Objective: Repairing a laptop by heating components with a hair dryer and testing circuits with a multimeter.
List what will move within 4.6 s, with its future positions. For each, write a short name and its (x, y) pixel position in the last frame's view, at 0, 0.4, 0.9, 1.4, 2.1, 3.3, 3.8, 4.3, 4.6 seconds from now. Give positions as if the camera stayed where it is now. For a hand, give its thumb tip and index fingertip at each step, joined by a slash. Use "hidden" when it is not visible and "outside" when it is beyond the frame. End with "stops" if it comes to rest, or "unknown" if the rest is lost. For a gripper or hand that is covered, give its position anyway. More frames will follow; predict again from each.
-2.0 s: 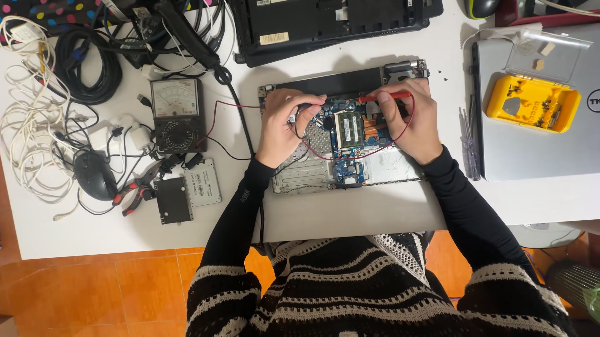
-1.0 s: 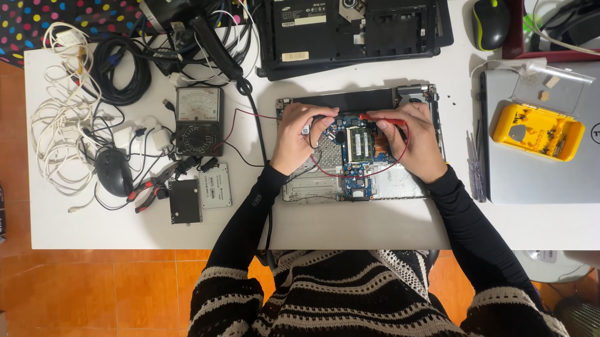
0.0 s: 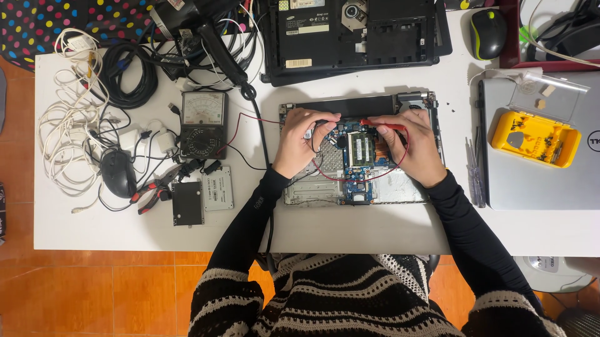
red multimeter probe: (384, 125) (385, 125) (385, 124) (386, 125) (385, 125) (386, 126) (386, 126) (401, 122) (387, 125)
right hand: (378, 129)/(374, 120) (378, 129)/(374, 120) (378, 129)/(375, 119) (378, 129)/(376, 119) (378, 130)/(375, 120) (379, 130)/(376, 121) (379, 130)/(376, 121) (395, 121)/(391, 117) (384, 128)/(380, 120)

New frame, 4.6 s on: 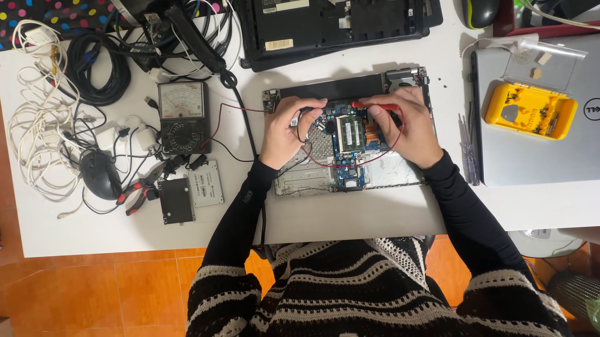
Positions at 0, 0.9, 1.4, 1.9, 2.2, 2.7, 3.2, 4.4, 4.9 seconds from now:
red multimeter probe: (375, 106) (394, 103) (377, 117) (355, 143) (354, 146) (352, 145) (351, 147) (351, 147) (346, 154)
black multimeter probe: (312, 109) (304, 112) (311, 114) (314, 121) (314, 120) (311, 121) (311, 121) (310, 122) (307, 127)
left hand: (320, 111)/(321, 102) (314, 112)/(313, 106) (319, 119)/(315, 110) (321, 128)/(317, 118) (320, 128)/(316, 118) (319, 128)/(314, 118) (319, 128)/(316, 117) (318, 127)/(314, 117) (314, 134)/(311, 125)
right hand: (371, 110)/(367, 101) (390, 106)/(386, 98) (374, 122)/(370, 115) (352, 153)/(347, 139) (349, 157)/(343, 142) (349, 154)/(342, 141) (347, 156)/(341, 145) (348, 154)/(341, 143) (345, 163)/(336, 150)

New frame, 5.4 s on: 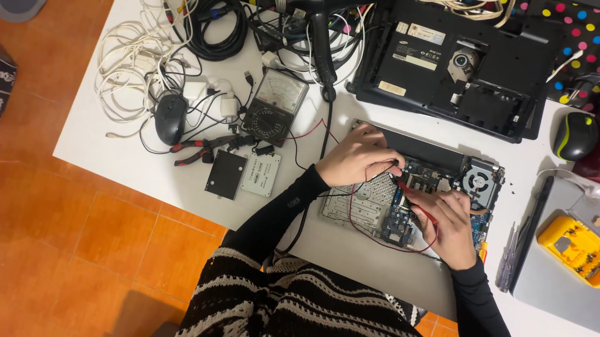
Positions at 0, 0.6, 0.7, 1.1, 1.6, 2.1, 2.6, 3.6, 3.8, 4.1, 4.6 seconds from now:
red multimeter probe: (415, 202) (427, 196) (427, 195) (430, 192) (491, 205) (473, 209) (462, 202) (442, 202) (442, 203) (439, 209) (437, 212)
black multimeter probe: (395, 168) (403, 160) (403, 157) (406, 155) (401, 155) (413, 166) (409, 154) (418, 167) stops
left hand: (395, 169)/(399, 164) (404, 169)/(406, 158) (406, 167)/(408, 156) (408, 163)/(411, 153) (410, 160)/(416, 151) (417, 175)/(425, 165) (415, 160)/(419, 152) (418, 173)/(430, 161) stops
right hand: (411, 208)/(412, 194) (418, 203)/(420, 190) (418, 202)/(421, 189) (421, 197)/(423, 185) (490, 208)/(482, 201) (469, 210)/(465, 204) (453, 206)/(456, 195) (432, 208)/(437, 195) (431, 208)/(435, 197) (429, 211)/(433, 202) (428, 216)/(431, 207)

